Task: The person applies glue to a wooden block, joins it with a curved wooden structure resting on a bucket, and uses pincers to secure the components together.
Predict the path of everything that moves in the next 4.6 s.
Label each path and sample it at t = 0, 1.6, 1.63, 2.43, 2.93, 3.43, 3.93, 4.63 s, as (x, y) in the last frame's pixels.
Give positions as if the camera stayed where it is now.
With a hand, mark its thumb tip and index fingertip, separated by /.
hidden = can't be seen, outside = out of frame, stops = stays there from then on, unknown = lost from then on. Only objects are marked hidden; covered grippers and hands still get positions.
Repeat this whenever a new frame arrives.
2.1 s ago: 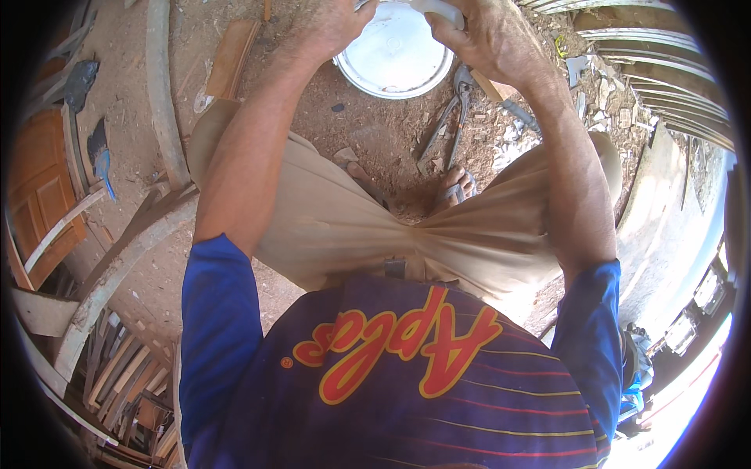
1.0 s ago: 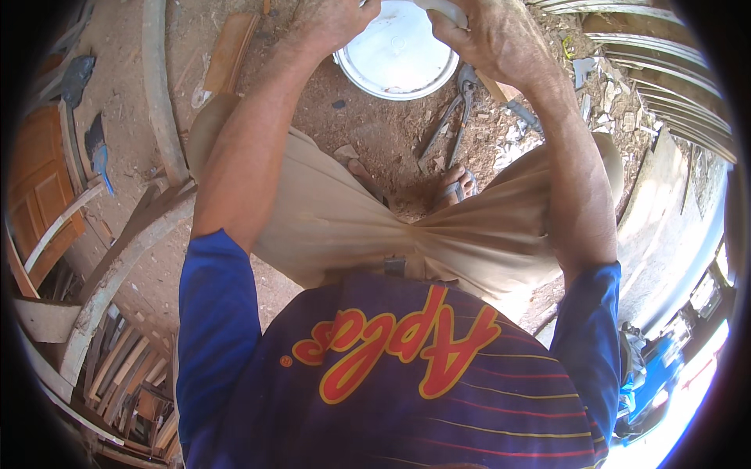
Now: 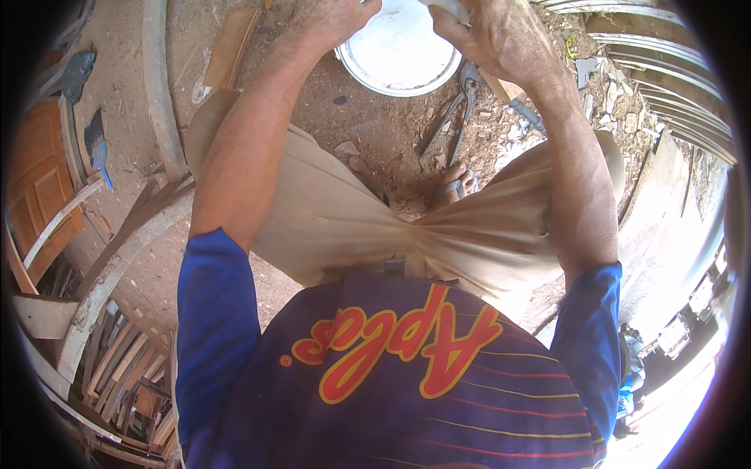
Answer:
small white glue bottle: (452, 8) (471, 8) (470, 8) (472, 10) (475, 12) (477, 9) (525, 20) (488, 25)
right hand: (447, 8)/(459, 2) (468, 11)/outside (467, 11)/outside (471, 15)/(478, 4) (470, 14)/(474, 4) (472, 12)/(474, 1) (530, 19)/(521, 13) (485, 22)/(483, 17)

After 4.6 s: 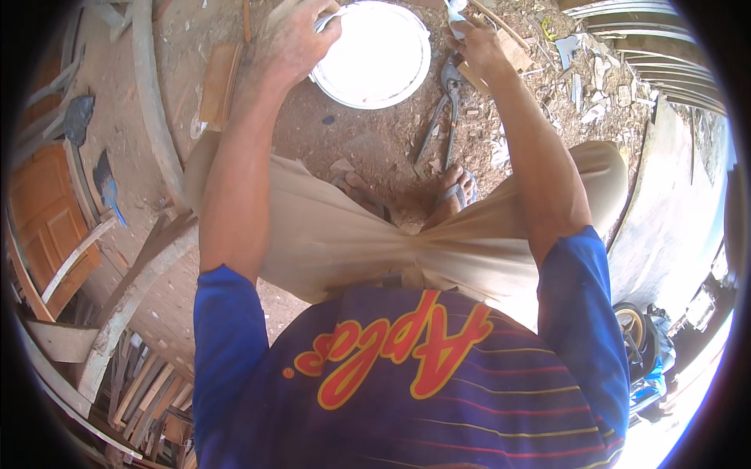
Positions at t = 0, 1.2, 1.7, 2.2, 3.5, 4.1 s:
small white glue bottle: (458, 22) (455, 6) (456, 6) (456, 5) hidden outside
thin pale curved strip: (330, 19) (335, 29) (334, 28) (333, 28) (350, 35) (358, 43)
left hand: (335, 20)/(331, 10) (341, 31)/(340, 19) (340, 30)/(336, 17) (338, 30)/(336, 18) (339, 50)/(326, 40) (348, 61)/(334, 50)
right hand: (454, 20)/(452, 16) (434, 17)/(442, 19) (432, 14)/(440, 18) (431, 12)/(444, 7) (391, 28)/(389, 19) (401, 39)/(392, 27)

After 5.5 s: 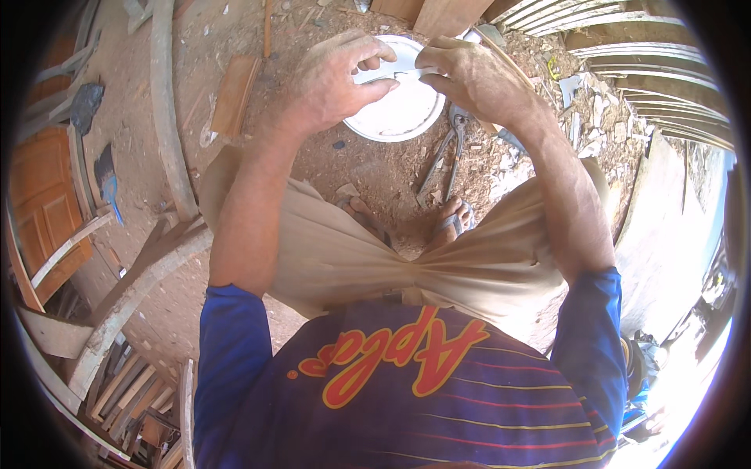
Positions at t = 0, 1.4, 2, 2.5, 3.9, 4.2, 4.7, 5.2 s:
thin pale curved strip: (387, 74) (401, 65) (384, 70) (382, 74) (380, 76) (379, 73) stops
left hand: (391, 87)/(387, 63) (395, 82)/(400, 62) (368, 81)/(361, 68) (375, 86)/(362, 81) (377, 89)/(359, 81) (374, 85)/(358, 77) (379, 84)/(360, 75) (385, 82)/(364, 68)
right hand: (428, 80)/(422, 66) (420, 71)/(419, 64) (415, 71)/(411, 59) (414, 76)/(410, 63) (448, 65)/(444, 47) (412, 83)/(407, 69) (416, 89)/(407, 76) (414, 92)/(407, 79)

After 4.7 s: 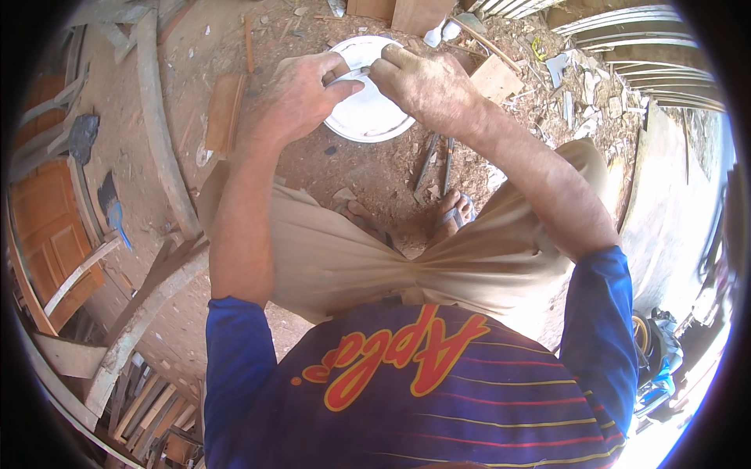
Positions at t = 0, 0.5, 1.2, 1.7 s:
long metal pincers: (438, 150) (438, 150) (438, 150) (476, 145)
right hand: (394, 86)/(383, 75) (392, 89)/(383, 77) (429, 140)/(456, 133) (439, 143)/(444, 137)

